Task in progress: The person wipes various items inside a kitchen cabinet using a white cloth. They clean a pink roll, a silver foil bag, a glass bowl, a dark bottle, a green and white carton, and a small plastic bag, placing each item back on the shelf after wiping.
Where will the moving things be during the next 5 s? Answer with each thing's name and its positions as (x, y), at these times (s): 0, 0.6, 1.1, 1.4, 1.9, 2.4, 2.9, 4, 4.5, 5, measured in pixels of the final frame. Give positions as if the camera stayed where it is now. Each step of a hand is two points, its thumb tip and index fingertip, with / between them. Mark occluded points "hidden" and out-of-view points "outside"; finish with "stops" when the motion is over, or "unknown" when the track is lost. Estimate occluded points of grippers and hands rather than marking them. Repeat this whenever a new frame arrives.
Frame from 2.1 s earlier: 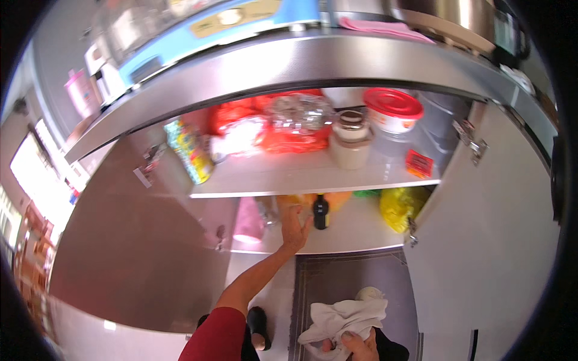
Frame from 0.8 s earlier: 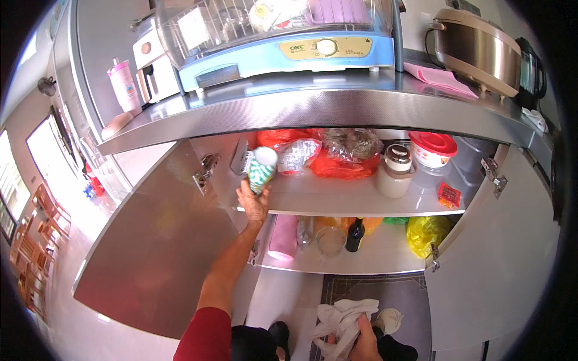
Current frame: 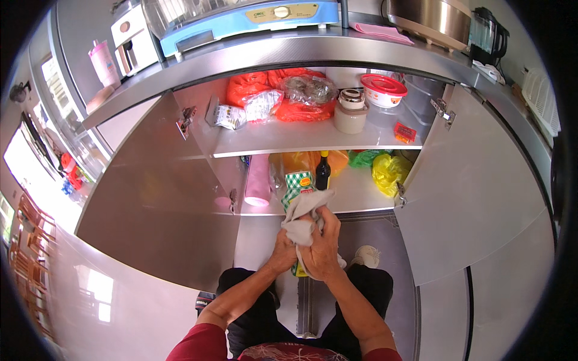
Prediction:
white cloth: (303, 217) (275, 192) (315, 182) (332, 209) (280, 231) (340, 205) (343, 185) (319, 196) (303, 210) (309, 226)
green checkered and yellow sauce bottle: (297, 203) (286, 213) (294, 219) (303, 227) (266, 193) (315, 235) (314, 236) (295, 239) (268, 205) (260, 209)
left hand: (310, 238)/(304, 219) (296, 231)/(285, 210) (308, 238)/(296, 209) (304, 239)/(302, 219) (253, 203)/(272, 200) (304, 227)/(317, 228) (300, 228)/(313, 222) (303, 244)/(310, 231) (275, 217)/(287, 208) (273, 221)/(278, 201)
right hand: (299, 237)/(303, 216) (283, 216)/(271, 198) (315, 190)/(312, 182) (328, 174)/(317, 178) (283, 252)/(279, 234) (338, 177)/(328, 173) (322, 199)/(322, 192) (323, 200)/(325, 187) (293, 220)/(297, 221) (317, 209)/(309, 205)

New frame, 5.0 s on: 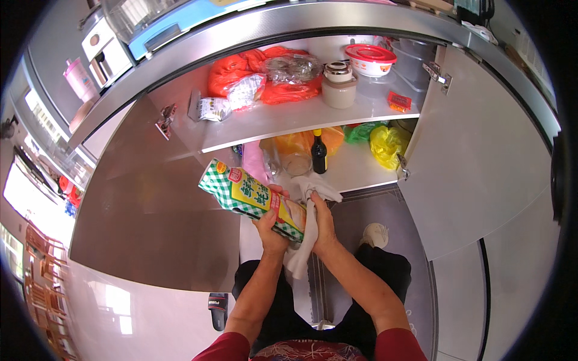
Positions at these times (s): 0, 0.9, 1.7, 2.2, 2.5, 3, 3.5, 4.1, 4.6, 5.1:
white cloth: (310, 212) (312, 245) (301, 200) (309, 222) (330, 229) (322, 194) (326, 203) (324, 242) (335, 188) (302, 241)
green checkered and yellow sauce bottle: (256, 200) (247, 202) (268, 201) (272, 203) (278, 208) (307, 216) (309, 219) (313, 241) (325, 225) (262, 197)
left hand: (269, 212)/(272, 190) (252, 202)/(254, 185) (288, 217)/(295, 206) (284, 214)/(290, 201) (281, 211)/(284, 191) (320, 233)/(322, 214) (326, 243)/(323, 219) (321, 251)/(317, 223) (332, 250)/(317, 212) (283, 216)/(280, 200)
right hand: (316, 193)/(307, 190) (309, 216)/(302, 212) (304, 217)/(309, 199) (313, 217)/(314, 203) (340, 223)/(338, 214) (319, 185)/(318, 166) (321, 203)/(323, 174) (323, 224)/(320, 209) (350, 189)/(338, 179) (313, 242)/(309, 222)

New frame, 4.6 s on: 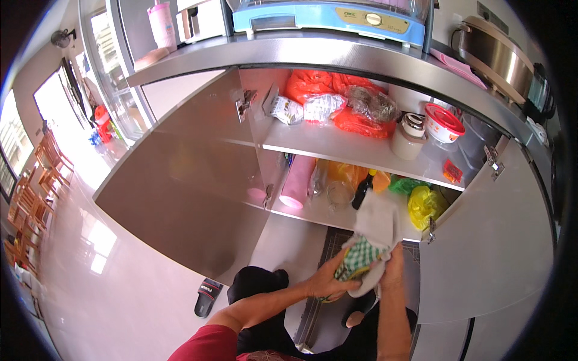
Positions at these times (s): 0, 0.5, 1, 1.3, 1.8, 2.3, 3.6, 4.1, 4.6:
white cloth: (377, 230) (329, 268) (354, 266) (348, 261) (325, 254) (362, 264) (342, 275) (334, 284) (344, 306)
green checkered and yellow sauce bottle: (356, 260) (312, 216) (337, 237) (344, 234) (328, 220) (346, 247) (311, 229) (326, 233) (333, 274)
left hand: (354, 284)/(354, 246) (325, 239)/(326, 223) (339, 258)/(343, 237) (344, 241)/(336, 225) (336, 233)/(338, 228) (354, 263)/(356, 242) (303, 235)/(317, 213) (318, 261)/(327, 213) (326, 294)/(335, 267)
right hand: (390, 236)/(381, 223) (338, 271)/(342, 252) (346, 258)/(353, 236) (347, 254)/(357, 234) (342, 248)/(357, 226) (375, 213)/(373, 205) (350, 255)/(345, 245) (346, 255)/(330, 254) (340, 283)/(332, 281)

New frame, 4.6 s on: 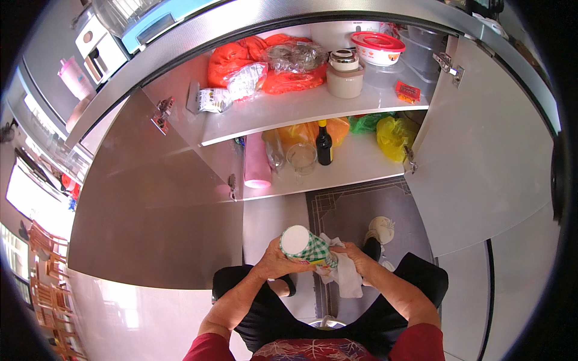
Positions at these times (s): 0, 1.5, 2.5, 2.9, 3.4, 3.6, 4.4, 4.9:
white cloth: (344, 271) (397, 202) (358, 211) (350, 201) (337, 199) (328, 204) (324, 230) (345, 238)
green checkered and yellow sauce bottle: (307, 248) (328, 162) (327, 154) stops
small clear plastic bag with red-printed packet: (247, 80) (247, 80) (247, 80) (247, 80) (252, 92) (242, 100) (317, 174) (291, 182)
left hand: (312, 269)/(311, 238) (335, 166)/(323, 153) (250, 122)/(233, 111) (234, 94)/(226, 75) (257, 98)/(241, 82) (250, 103)/(233, 98) (321, 204)/(310, 183) (297, 190)/(281, 179)
right hand: (330, 249)/(323, 249) (410, 185)/(402, 177) (368, 190)/(363, 182) (357, 186)/(351, 181) (342, 186)/(337, 177) (336, 182)/(331, 175) (316, 191)/(311, 170) (313, 225)/(303, 210)

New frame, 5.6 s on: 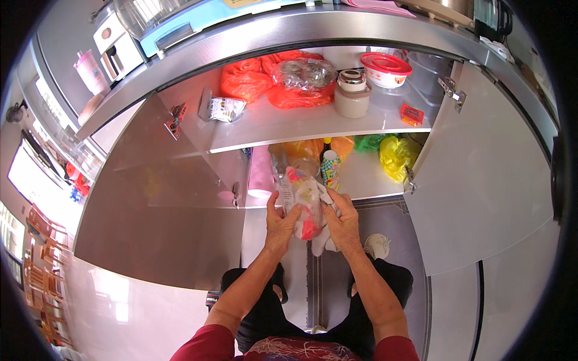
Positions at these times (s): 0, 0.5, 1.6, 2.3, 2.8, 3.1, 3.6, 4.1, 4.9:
white cloth: (323, 235) (338, 235) (309, 243) (342, 188) (363, 187) (325, 208) (315, 206) (337, 198) (326, 224)
small clear plastic bag with red-printed packet: (302, 202) (296, 203) (298, 200) (313, 215) (314, 217) (299, 200) (285, 195) (298, 192) (303, 196)
left hand: (300, 206)/(287, 195) (285, 203)/(300, 200) (285, 195)/(303, 194) (311, 229)/(317, 217) (311, 234)/(314, 217) (298, 211)/(307, 203) (273, 197)/(291, 188) (284, 203)/(300, 189) (277, 194)/(278, 192)
right hand: (327, 206)/(328, 189) (303, 246)/(292, 229) (323, 234)/(315, 214) (342, 203)/(336, 182) (362, 197)/(358, 176) (328, 221)/(320, 197) (314, 228)/(306, 205) (342, 214)/(333, 189) (319, 215)/(330, 193)

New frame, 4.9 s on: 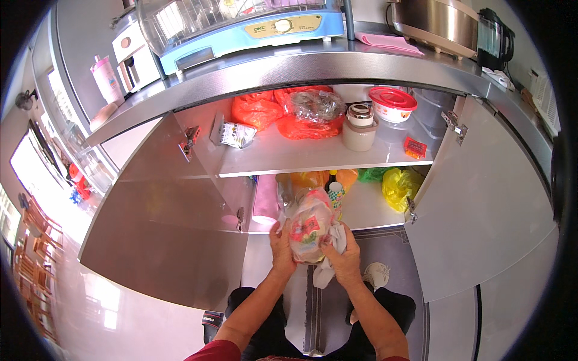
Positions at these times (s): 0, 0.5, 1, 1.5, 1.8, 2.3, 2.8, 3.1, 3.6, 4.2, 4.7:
white cloth: (331, 253) (333, 242) (319, 230) (310, 264) (327, 217) (338, 238) (299, 240) (312, 235) (305, 243) (321, 245) (315, 247)
small clear plastic bag with red-printed packet: (310, 226) (306, 221) (291, 219) (302, 221) (313, 242) (295, 220) (280, 214) (285, 217) (287, 219) (283, 226) (274, 153)
left hand: (284, 222)/(285, 220) (309, 234)/(304, 222) (292, 231)/(284, 223) (300, 235)/(286, 220) (315, 248)/(300, 224) (283, 230)/(292, 222) (274, 224)/(284, 216) (277, 222)/(287, 217) (288, 228)/(280, 219) (278, 225)/(280, 217) (271, 153)/(257, 159)
right hand: (324, 244)/(335, 223) (327, 235)/(336, 216) (317, 244)/(311, 222) (313, 274)/(298, 258) (338, 236)/(328, 217) (343, 249)/(331, 233) (304, 263)/(298, 237) (322, 254)/(316, 227) (312, 257)/(303, 236) (329, 260)/(318, 242) (322, 261)/(311, 244)

